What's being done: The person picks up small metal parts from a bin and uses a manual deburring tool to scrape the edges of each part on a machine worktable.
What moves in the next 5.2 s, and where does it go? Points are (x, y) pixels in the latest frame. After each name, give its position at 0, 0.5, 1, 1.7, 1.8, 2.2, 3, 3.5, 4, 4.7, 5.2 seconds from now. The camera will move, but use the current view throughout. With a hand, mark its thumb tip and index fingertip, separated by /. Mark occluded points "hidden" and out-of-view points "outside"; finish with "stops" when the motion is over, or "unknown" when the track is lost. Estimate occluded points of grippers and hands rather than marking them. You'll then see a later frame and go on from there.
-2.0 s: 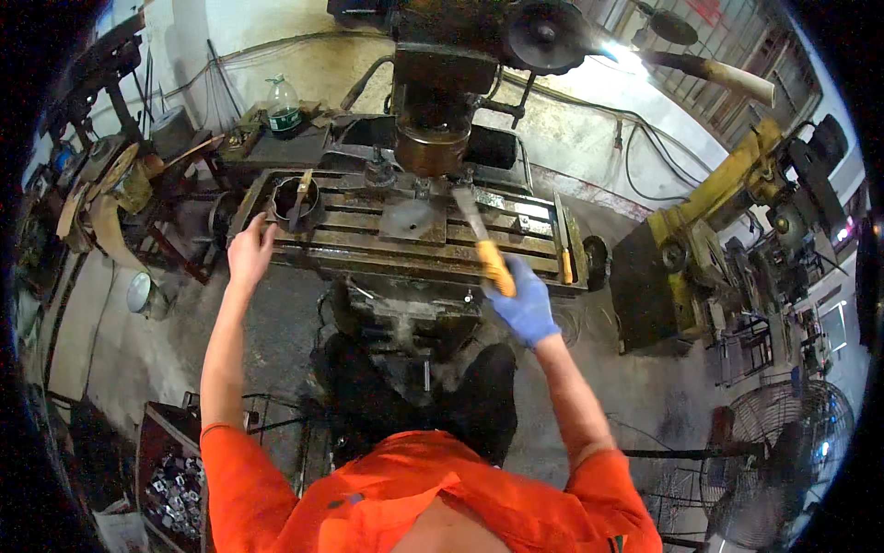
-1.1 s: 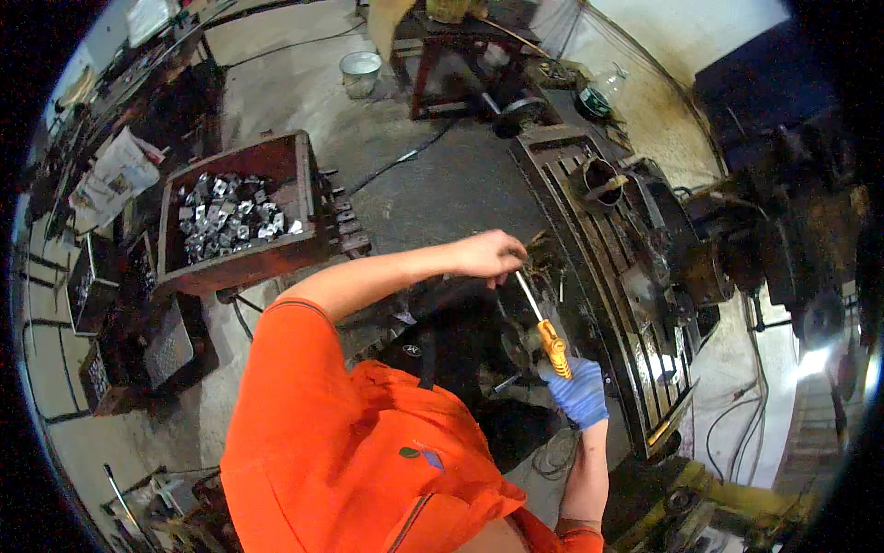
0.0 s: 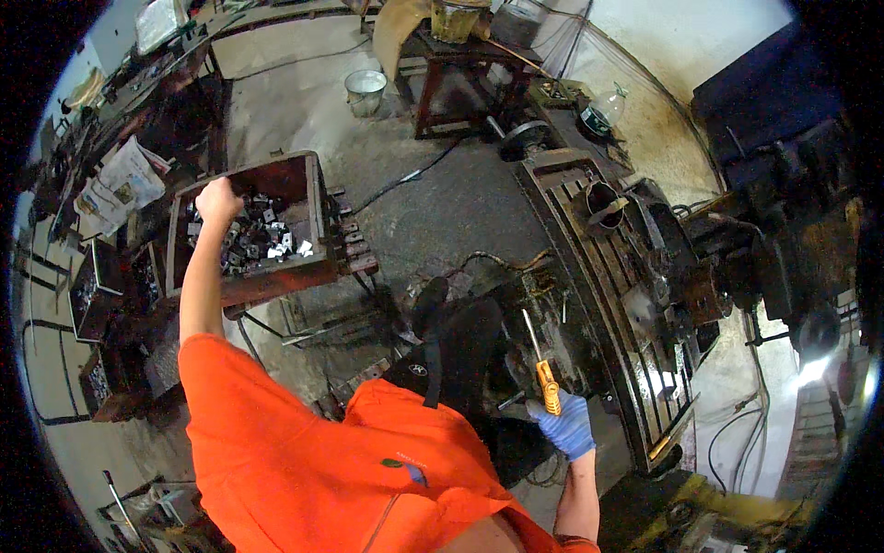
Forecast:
yellow-handled screwdriver-like tool: (543, 368) (524, 358) (638, 404) (614, 394) stops
long machine feed lever: hidden hidden hidden hidden hidden hidden (792, 432) (773, 445) (766, 438) (771, 438) (782, 439)
small metal block: (232, 205) (435, 189) (636, 311) (657, 302) (658, 302) (653, 292) (653, 295) hidden hidden hidden hidden
left hand: (237, 199)/(229, 188) (436, 204)/(433, 183) (631, 318)/(634, 308) (645, 307)/(652, 301) (649, 308)/(656, 301) (650, 298)/(654, 284) (650, 303)/(643, 287) (562, 233)/(566, 224) (238, 174)/(230, 166) (212, 206)/(207, 191) (370, 96)/(384, 96)
right hand: (528, 407)/(537, 400) (521, 401)/(533, 392) (619, 416)/(625, 408) (592, 431)/(598, 432) (601, 445)/(605, 443) unknown

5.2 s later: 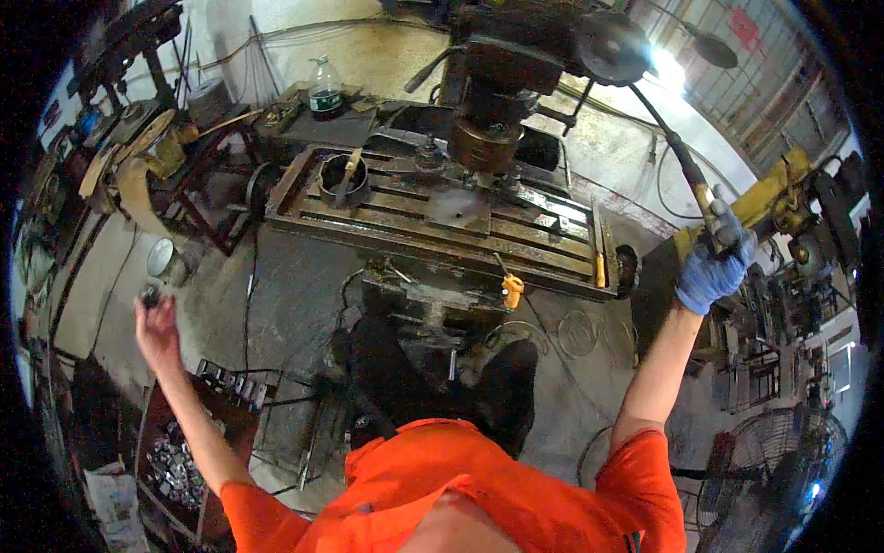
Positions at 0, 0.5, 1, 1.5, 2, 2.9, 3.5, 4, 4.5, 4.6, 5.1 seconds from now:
yellow-handled screwdriver-like tool: (510, 282) (510, 282) (510, 282) (553, 274) (487, 205) (516, 267) (508, 282) stops
long machine feed lever: (688, 163) (715, 146) (743, 124) (743, 124) (743, 124) (743, 124) (743, 124) (743, 124) (694, 148) (692, 149) (679, 151)
small metal block: (151, 296) (347, 249) (348, 249) (369, 257) (397, 263) (463, 197) (466, 181) (458, 179) stops
left hand: (139, 303)/(147, 291) (341, 240)/(348, 240) (344, 248)/(347, 241) (370, 251)/(364, 246) (399, 255)/(390, 262) (459, 205)/(459, 195) (469, 196)/(460, 181) (460, 187)/(453, 174) (465, 188)/(451, 179) (465, 188)/(450, 181) (457, 186)/(451, 171)
right hand: (746, 235)/(725, 223) (766, 189)/(779, 165) (504, 317)/(508, 310) (531, 285)/(545, 276) (496, 228)/(506, 230) (512, 286)/(517, 273) (587, 280)/(590, 276) (777, 157)/(774, 128) (772, 230)/(745, 216) (768, 220)/(741, 215) (750, 236)/(722, 228)

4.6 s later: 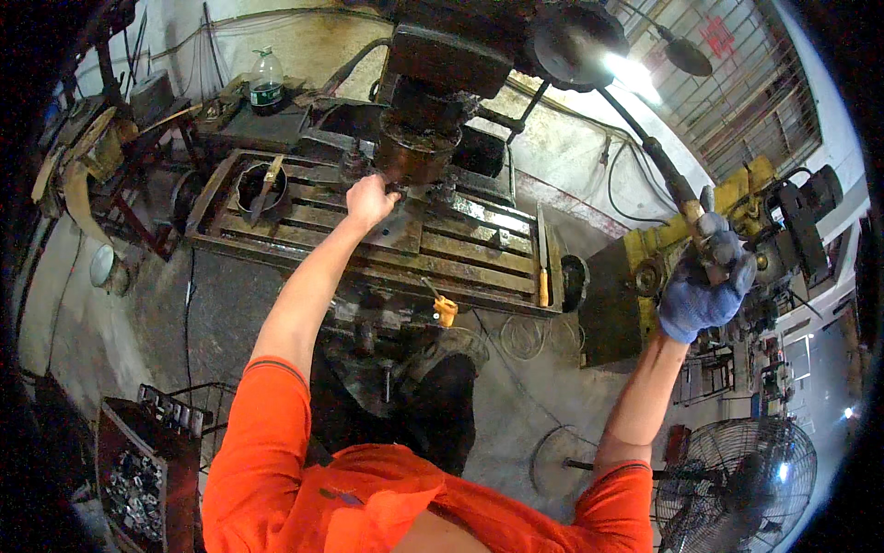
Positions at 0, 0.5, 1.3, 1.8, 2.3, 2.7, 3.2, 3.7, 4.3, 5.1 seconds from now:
long machine feed lever: (673, 178) (659, 182) (660, 184) (656, 187) (643, 195) (636, 206) (647, 205) (696, 211) (731, 164) (748, 114)
oil brush: (267, 187) (267, 187) (337, 196) (384, 198) (381, 204) (385, 210) (392, 210) (396, 203) (389, 190) (268, 180)
left hand: (398, 196)/(382, 188) (389, 195)/(384, 178) (310, 210)/(310, 203) (366, 199)/(365, 192) (356, 218)/(358, 214) (356, 220)/(359, 215) (363, 213)/(365, 213) (364, 208)/(367, 207) (367, 195)/(366, 195) (259, 201)/(255, 190)
right hand: (749, 260)/(717, 252) (726, 280)/(695, 268) (724, 278)/(693, 277) (721, 283)/(691, 279) (697, 287)/(665, 297) (681, 290)/(649, 299) (673, 291)/(660, 264) (715, 282)/(683, 267) (786, 228)/(790, 207) (446, 329)/(450, 320)

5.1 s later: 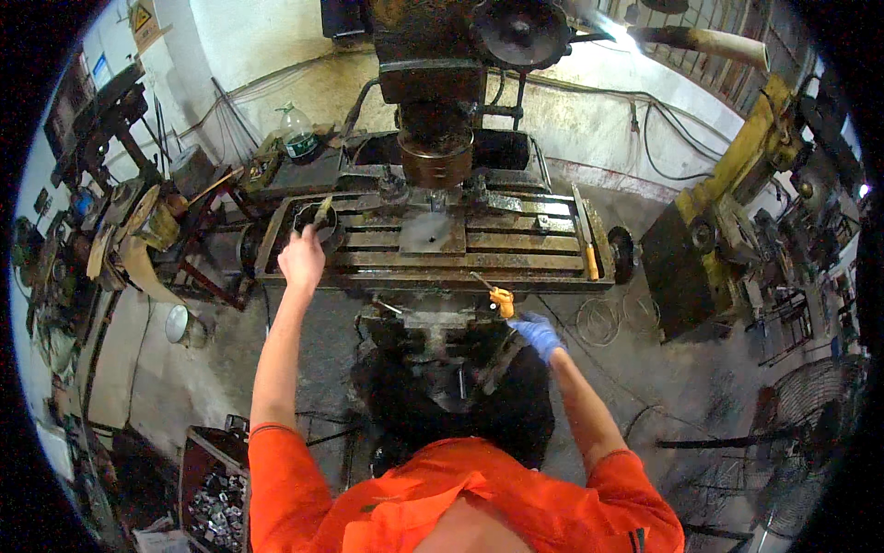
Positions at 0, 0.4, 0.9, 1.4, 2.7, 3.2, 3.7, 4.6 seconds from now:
yellow-handled screwdriver-like tool: (497, 294) (516, 279) (463, 230) (450, 322) (414, 374) (415, 378) (394, 377) (501, 294)
small metal block: hidden hidden hidden hidden hidden (194, 461) (298, 331) (428, 223)
left hand: (315, 236)/(310, 228) (311, 251)/(300, 238) (291, 281)/(280, 270) (348, 349)/(345, 328) (211, 478)/(203, 479) (187, 464)/(188, 461) (288, 327)/(295, 319) (429, 234)/(426, 220)
right hand: (509, 321)/(513, 312) (506, 306)/(518, 290) (481, 258)/(499, 256) (482, 351)/(499, 339) (446, 395)/(454, 378) (449, 401)/(451, 382) (425, 400)/(438, 381) (501, 308)/(509, 300)

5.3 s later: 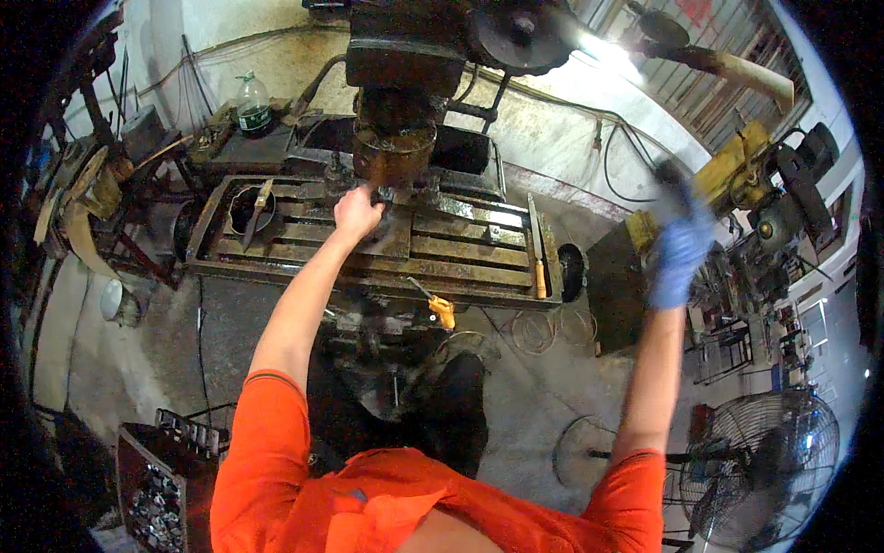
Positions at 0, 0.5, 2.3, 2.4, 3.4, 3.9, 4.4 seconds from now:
long machine feed lever: (716, 62) (650, 141) (622, 168) (625, 164) (633, 149) (711, 91) (712, 70)
small metal block: hidden hidden (135, 493) (136, 494) (116, 386) (219, 307) (205, 315)
left hand: (375, 206)/(366, 192) (380, 207)/(370, 199) (133, 481)/(124, 479) (141, 492)/(131, 490) (114, 392)/(108, 385) (213, 301)/(206, 294) (200, 304)/(197, 313)
right hand: (651, 193)/(660, 168) (727, 219)/(707, 212) (641, 223)/(648, 219) (645, 222)/(650, 219) (713, 230)/(689, 196) (779, 134)/(788, 108) (436, 315)/(437, 313)

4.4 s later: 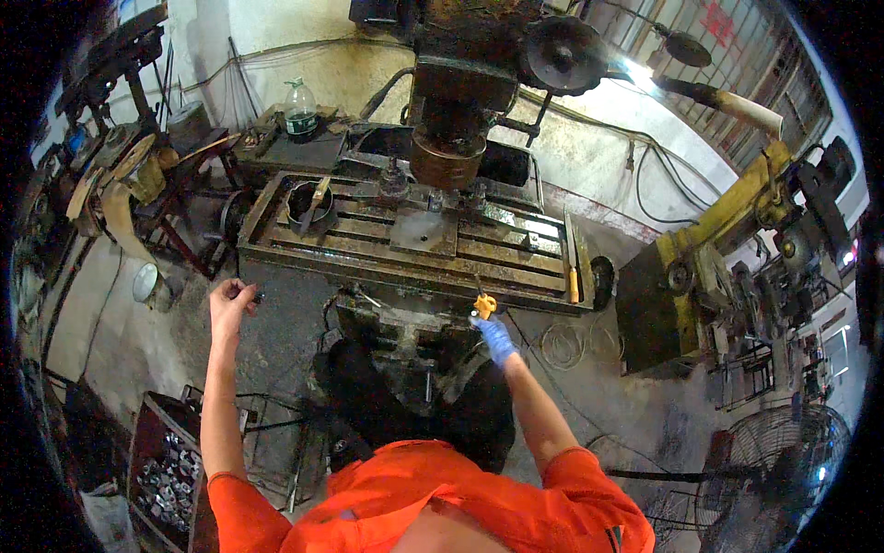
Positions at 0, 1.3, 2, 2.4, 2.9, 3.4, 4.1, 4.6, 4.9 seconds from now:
yellow-handled screwdriver-like tool: (483, 301) (460, 317) (479, 306) stops
long machine feed lever: (716, 98) (716, 98) (716, 98) (716, 98) (716, 86) (646, 154) (636, 159) (654, 156) (655, 159)
small metal block: (254, 296) (393, 271) (418, 219) (432, 204) (433, 201) (428, 202) stops
left hand: (251, 285)/(247, 293) (389, 271)/(387, 270) (414, 227)/(416, 216) (431, 217)/(431, 203) (436, 209)/(428, 198) (430, 210)/(417, 206) stops
right hand: (472, 317)/(473, 316) (480, 348)/(508, 343) (478, 319)/(486, 316) (567, 315)/(571, 309) (810, 142)/(790, 104) (722, 231)/(697, 216) (711, 234)/(684, 216) (722, 219)/(697, 196) (724, 218)/(699, 195)

